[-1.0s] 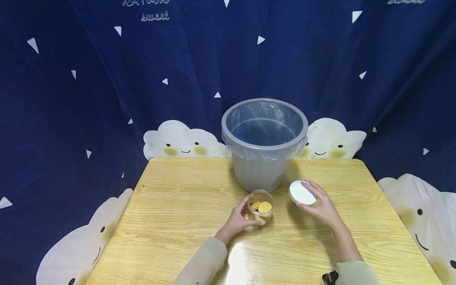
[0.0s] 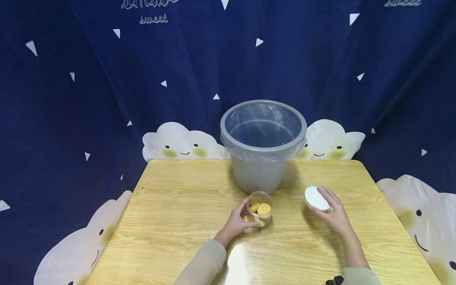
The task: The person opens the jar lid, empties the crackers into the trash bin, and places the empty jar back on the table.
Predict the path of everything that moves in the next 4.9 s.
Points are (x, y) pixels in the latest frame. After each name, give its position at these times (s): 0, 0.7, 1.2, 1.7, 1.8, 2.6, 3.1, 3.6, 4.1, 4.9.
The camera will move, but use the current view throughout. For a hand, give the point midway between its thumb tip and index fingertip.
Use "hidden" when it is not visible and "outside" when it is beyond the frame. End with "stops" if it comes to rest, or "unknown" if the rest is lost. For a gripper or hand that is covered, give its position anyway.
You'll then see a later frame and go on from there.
white round jar lid: (318, 199) (322, 203) (324, 207) (325, 211) (325, 211) (326, 215) stops
right hand: (316, 199) (321, 202) (322, 206) (323, 209) (323, 209) (324, 213) (324, 215) (324, 215) (324, 208) (332, 172)

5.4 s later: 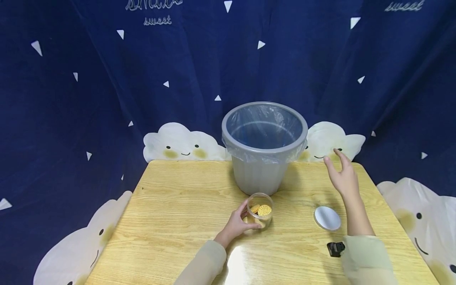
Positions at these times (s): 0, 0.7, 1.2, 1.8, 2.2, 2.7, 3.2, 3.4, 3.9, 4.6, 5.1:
right hand: (333, 153) (321, 134) (313, 127) (308, 121) (304, 119) (301, 119) (299, 121) stops

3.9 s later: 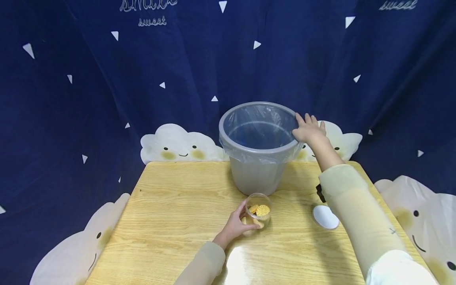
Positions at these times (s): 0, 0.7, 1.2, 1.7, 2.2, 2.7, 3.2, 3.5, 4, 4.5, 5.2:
clear plastic jar: (257, 211) (257, 212) (257, 211) (259, 211) (257, 212) (250, 209) (239, 204) (232, 198) (224, 190) (216, 178) (208, 167)
round yellow crackers: (259, 212) (259, 212) (259, 212) (259, 212) (258, 213) (251, 211) (240, 205) (234, 198) (225, 190) (217, 180) (210, 169)
left hand: (257, 211) (257, 212) (259, 211) (261, 212) (259, 213) (252, 210) (240, 202) (234, 196) (225, 188) (217, 178) (210, 167)

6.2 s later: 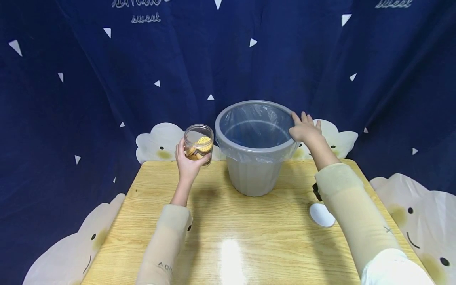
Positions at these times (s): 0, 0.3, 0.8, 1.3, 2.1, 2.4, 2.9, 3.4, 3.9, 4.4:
clear plastic jar: (199, 145) (198, 139) (199, 131) (203, 123) (209, 116) (212, 114) (214, 112) (217, 111) (219, 111) (222, 112)
round yellow crackers: (200, 147) (199, 142) (200, 134) (203, 127) (209, 118) (212, 116) (215, 114) (218, 113) (220, 113) (224, 115)
left hand: (200, 145) (200, 140) (201, 132) (206, 124) (212, 115) (216, 114) (219, 112) (221, 111) (224, 111) (228, 112)

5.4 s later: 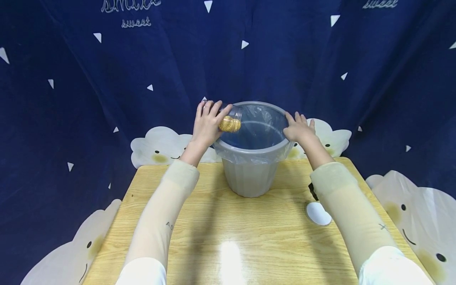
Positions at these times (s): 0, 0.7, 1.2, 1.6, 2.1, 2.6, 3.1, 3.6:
clear plastic jar: (221, 116) (223, 116) (226, 116) (228, 117) (230, 118) (231, 118) (232, 119) (229, 116)
round yellow crackers: (229, 123) (231, 124) (233, 125) (235, 127) (237, 129) (237, 130) (237, 132) (242, 140)
left hand: (229, 118) (230, 117) (234, 117) (235, 116) (236, 115) stops

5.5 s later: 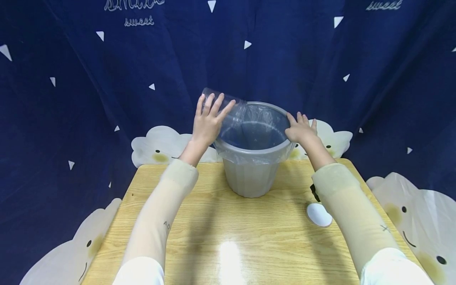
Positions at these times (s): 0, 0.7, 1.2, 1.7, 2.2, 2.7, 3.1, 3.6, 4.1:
clear plastic jar: (222, 109) (216, 112) (212, 118) (208, 130) (210, 144) (212, 156) (218, 167) (225, 180) (232, 188)
left hand: (229, 108) (222, 111) (217, 118) (213, 130) (213, 145) (213, 158) (217, 168) (225, 181) (233, 189)

